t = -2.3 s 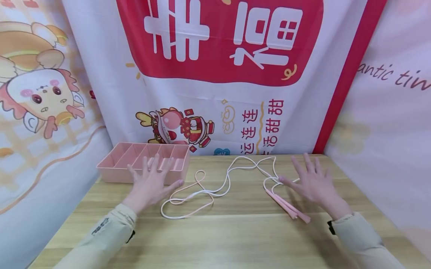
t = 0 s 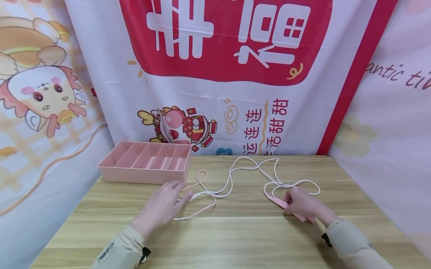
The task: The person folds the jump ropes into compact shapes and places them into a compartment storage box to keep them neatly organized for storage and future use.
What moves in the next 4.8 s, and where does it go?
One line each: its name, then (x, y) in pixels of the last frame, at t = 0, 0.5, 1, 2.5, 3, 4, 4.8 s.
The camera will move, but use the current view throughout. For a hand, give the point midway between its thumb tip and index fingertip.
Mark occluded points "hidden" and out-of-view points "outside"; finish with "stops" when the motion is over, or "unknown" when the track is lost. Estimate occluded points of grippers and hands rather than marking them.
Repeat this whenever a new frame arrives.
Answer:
jump rope with pink handles: (279, 202) (282, 201) (281, 201) (272, 183) (261, 187) (256, 184) (257, 181)
left hand: (186, 187) (189, 191) (190, 194) (211, 188) (248, 183) (242, 183) (238, 181)
right hand: (283, 208) (281, 206) (285, 206) (272, 189) (264, 192) stops

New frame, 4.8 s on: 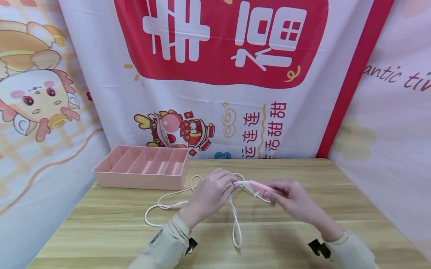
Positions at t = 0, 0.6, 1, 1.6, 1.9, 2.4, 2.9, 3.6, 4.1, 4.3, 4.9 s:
jump rope with pink handles: (255, 185) (271, 165) (277, 160) (267, 174) (265, 177) (258, 184) (257, 186) (275, 175) (283, 168) (281, 169) (289, 165)
left hand: (235, 185) (232, 188) (236, 192) (240, 187) (246, 193) (252, 196) (252, 199) (255, 206) (252, 209) (252, 208) (245, 206)
right hand: (260, 193) (271, 175) (275, 171) (257, 183) (253, 186) (246, 192) (246, 191) (263, 181) (270, 176) (269, 178) (275, 175)

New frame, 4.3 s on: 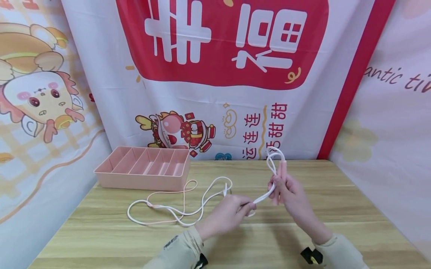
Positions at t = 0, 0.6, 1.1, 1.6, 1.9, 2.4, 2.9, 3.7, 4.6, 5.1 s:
jump rope with pink handles: (281, 170) (289, 166) (267, 183) (259, 192) (254, 202) (248, 210) (257, 196) (258, 189) stops
left hand: (252, 208) (245, 207) (239, 195) (237, 199) (232, 195) (245, 204) (251, 199) (250, 202) stops
right hand: (269, 179) (275, 176) (260, 195) (254, 203) (256, 212) (253, 215) (259, 203) (253, 188) (250, 195) (250, 193)

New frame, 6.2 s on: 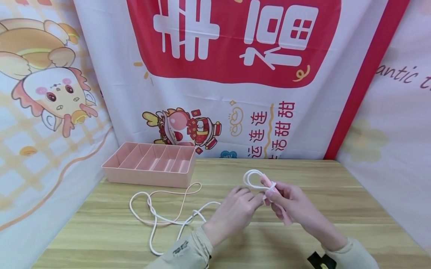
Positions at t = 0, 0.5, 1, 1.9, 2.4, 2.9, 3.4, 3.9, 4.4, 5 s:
jump rope with pink handles: (270, 186) (270, 186) (276, 181) (277, 182) (274, 187) (272, 197) (260, 215) (263, 201) (264, 191) (265, 191)
left hand: (259, 200) (260, 201) (260, 201) (251, 201) (251, 202) (245, 199) (246, 198) (257, 200) stops
right hand: (261, 193) (261, 196) (265, 184) (267, 186) (267, 197) (269, 208) (256, 222) (255, 208) (255, 197) (259, 201)

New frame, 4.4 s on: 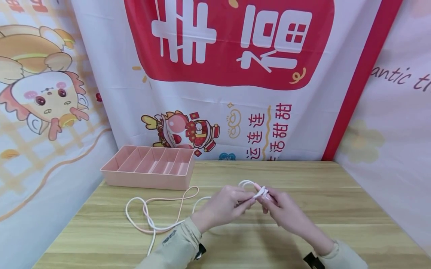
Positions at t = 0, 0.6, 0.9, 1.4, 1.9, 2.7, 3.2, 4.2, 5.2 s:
jump rope with pink handles: (261, 192) (262, 191) (263, 192) (265, 190) (270, 185) (275, 181) (277, 179) (271, 187) (259, 207)
left hand: (254, 200) (254, 201) (254, 204) (257, 202) (256, 199) (257, 205) (253, 203) (249, 195) (242, 194)
right hand: (253, 198) (256, 201) (258, 202) (258, 200) (260, 192) (262, 184) (264, 180) (259, 189) (254, 218)

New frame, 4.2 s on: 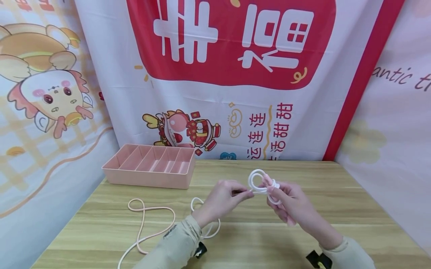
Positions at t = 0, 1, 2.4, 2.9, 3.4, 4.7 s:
jump rope with pink handles: (273, 185) (260, 206) (263, 192) (266, 184) (265, 185) (269, 186)
left hand: (250, 194) (243, 192) (257, 196) (254, 191) (254, 194) (259, 199)
right hand: (260, 188) (255, 216) (257, 197) (257, 191) (255, 187) (258, 191)

